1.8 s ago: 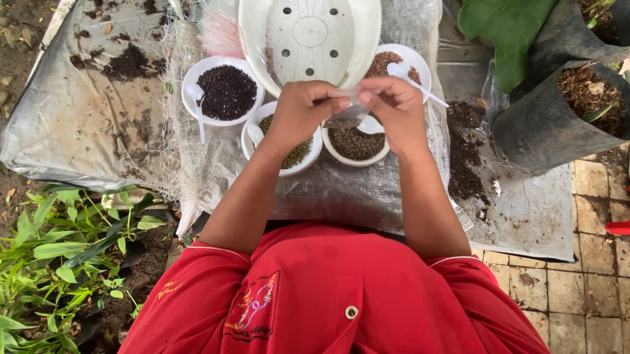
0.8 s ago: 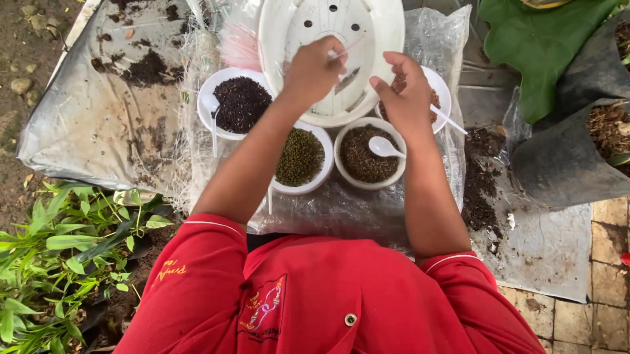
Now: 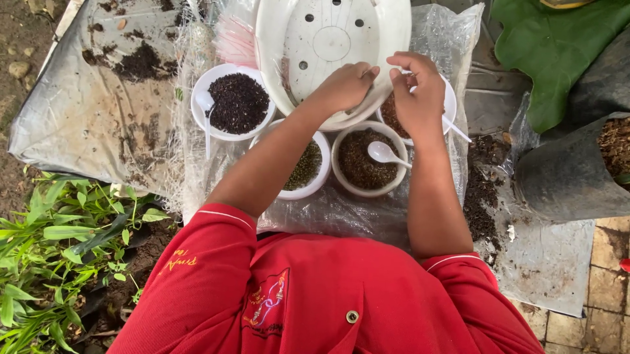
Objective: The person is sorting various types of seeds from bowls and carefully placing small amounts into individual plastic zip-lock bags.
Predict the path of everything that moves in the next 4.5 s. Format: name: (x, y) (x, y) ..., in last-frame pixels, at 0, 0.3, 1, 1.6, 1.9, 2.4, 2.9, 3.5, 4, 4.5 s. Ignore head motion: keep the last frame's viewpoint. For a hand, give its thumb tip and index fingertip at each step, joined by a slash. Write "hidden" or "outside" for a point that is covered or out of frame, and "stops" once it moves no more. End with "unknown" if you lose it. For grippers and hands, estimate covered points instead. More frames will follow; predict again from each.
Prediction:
small clear zip-lock bag: hidden hidden hidden (338, 102) (340, 90) (350, 108) (344, 102) (344, 105) (353, 119) (350, 117)
left hand: (379, 67)/(368, 88) (348, 45)/(336, 26) outside/(220, 8) (339, 97)/(321, 98) (343, 100)/(325, 88) (356, 109)/(354, 85) (354, 111)/(342, 74) (350, 113)/(341, 66) (346, 133)/(363, 85) (361, 144)/(359, 92)
right hand: (396, 71)/(386, 62) (383, 79)/(377, 71) (360, 96)/(358, 84) (349, 102)/(348, 88) (349, 113)/(348, 97) (362, 112)/(356, 108) (357, 115)/(351, 105) (356, 112)/(352, 107) (360, 110)/(349, 116) (358, 121)/(339, 114)

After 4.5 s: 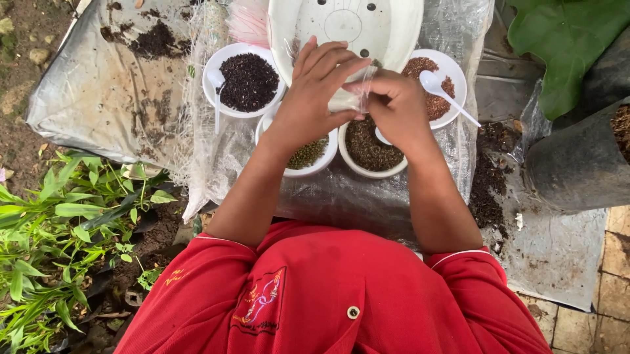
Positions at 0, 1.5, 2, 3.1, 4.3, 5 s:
small clear zip-lock bag: (358, 90) (261, 85) (260, 92) (261, 101) (295, 110) (280, 110)
white plastic spoon: hidden (277, 139) (299, 118) (307, 130) (305, 112) (297, 105)
left hand: (368, 118)/(367, 63) (276, 99)/(259, 56) (278, 108)/(259, 65) (276, 117)/(264, 76) (313, 128)/(301, 87) (301, 120)/(294, 80)
right hand: (366, 96)/(347, 86) (288, 155)/(283, 157) (318, 139)/(314, 135) (325, 136)/(313, 133) (329, 121)/(319, 117) (320, 106)/(313, 102)

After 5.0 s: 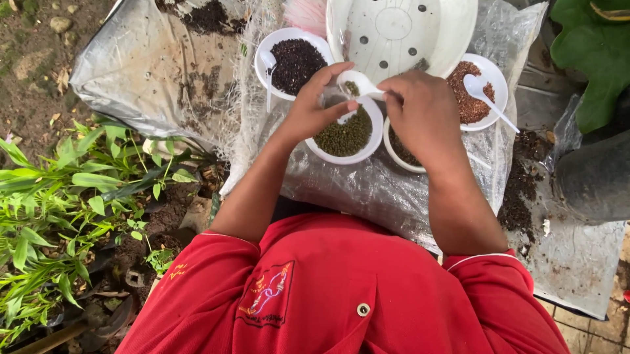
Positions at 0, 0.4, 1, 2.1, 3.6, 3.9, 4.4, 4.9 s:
small clear zip-lock bag: (337, 94) (335, 82) (339, 87) (390, 53) (412, 58) (413, 65) (416, 64) (418, 74)
white plastic spoon: (365, 88) (370, 81) hidden (368, 124) stops
left hand: (356, 105)/(354, 66) (344, 96)/(351, 67) (347, 82)/(370, 67) (376, 75)/(375, 61) (398, 80)/(400, 58) (390, 73)/(398, 67) (394, 72)/(397, 66) (395, 66)/(401, 67)
right hand: (382, 92)/(375, 89) (393, 93)/(382, 80) (347, 112)/(348, 97) (380, 80)/(382, 70) (403, 77)/(404, 69) (403, 79)/(402, 73) (407, 71)/(404, 67) (419, 82)/(412, 78)

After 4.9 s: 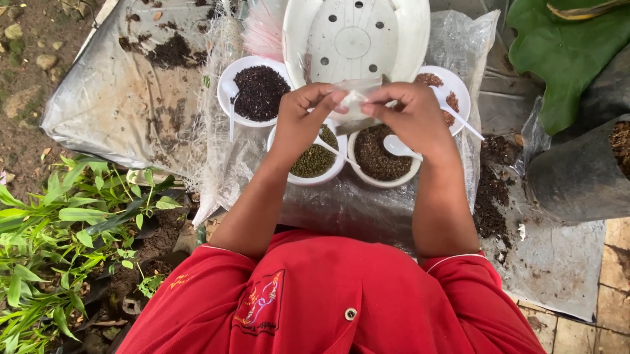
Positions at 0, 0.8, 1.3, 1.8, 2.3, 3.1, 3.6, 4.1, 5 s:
small clear zip-lock bag: (354, 104) (378, 52) (386, 46) (393, 39) (401, 33) stops
small clear zip-lock bag: hidden hidden hidden hidden hidden hidden outside (359, 75) (348, 91)
left hand: (342, 93)/(348, 93) (374, 39)/(377, 32) (423, 2)/outside (423, 5)/outside outside outside/(245, 0) outside (343, 82)/(326, 57) (348, 95)/(339, 64)
right hand: (370, 105)/(363, 102) (429, 86)/(412, 63) (401, 103)/(390, 86) (398, 101)/(389, 83) (397, 104)/(387, 82) (388, 108)/(382, 89) (383, 103)/(381, 82) (352, 105)/(357, 81) (366, 96)/(354, 93)

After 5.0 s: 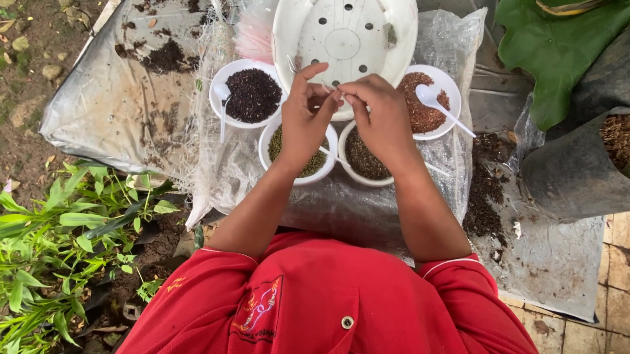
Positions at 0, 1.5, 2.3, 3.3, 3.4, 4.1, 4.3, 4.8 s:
small clear zip-lock bag: (333, 90) (339, 91) (343, 98) (344, 107) (344, 107) (342, 108) (333, 109) (256, 84)
left hand: (334, 94)/(324, 64) (335, 105)/(335, 73) (339, 116)/(343, 73) (355, 130)/(352, 74) (356, 131)/(353, 75) (354, 128)/(350, 79) (348, 125)/(337, 79) (270, 98)/(251, 59)
right hand: (351, 94)/(338, 92) (355, 97)/(347, 88) (351, 97)/(340, 101) (350, 110)/(337, 109) (347, 111)/(337, 109) (354, 105)/(337, 102) (347, 102)/(333, 97) (284, 122)/(282, 103)

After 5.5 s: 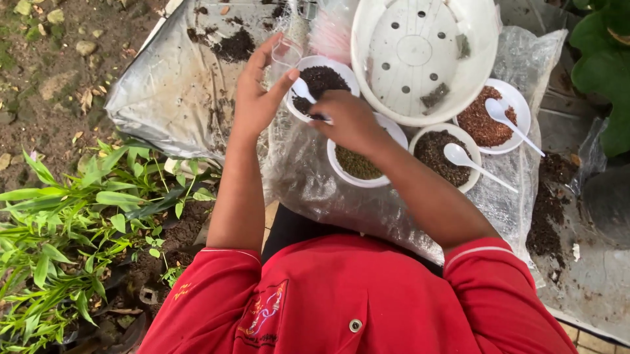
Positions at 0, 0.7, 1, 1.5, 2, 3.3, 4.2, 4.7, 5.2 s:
small clear zip-lock bag: (285, 54) (290, 72) (295, 76) (293, 75) (302, 75) (318, 72) (311, 65) (333, 55) (333, 58)
white plastic spoon: (307, 95) (332, 84) (340, 89) (326, 91) (331, 90) (324, 57) (315, 89) stops
left hand: (296, 71)/(281, 34) (297, 80)/(297, 62) (303, 84)/(303, 63) (300, 84)/(299, 61) (312, 89)/(299, 54) (335, 77)/(323, 41) (283, 41)/(315, 22) (327, 82)/(327, 60) (326, 73)/(330, 66)
right hand: (309, 123)/(309, 114) (352, 101)/(349, 96) (350, 110)/(351, 123) (334, 107)/(336, 97) (349, 102)/(344, 94) (365, 74)/(357, 79) (326, 82)/(323, 79) (335, 83)/(334, 71) (338, 75)/(339, 62)

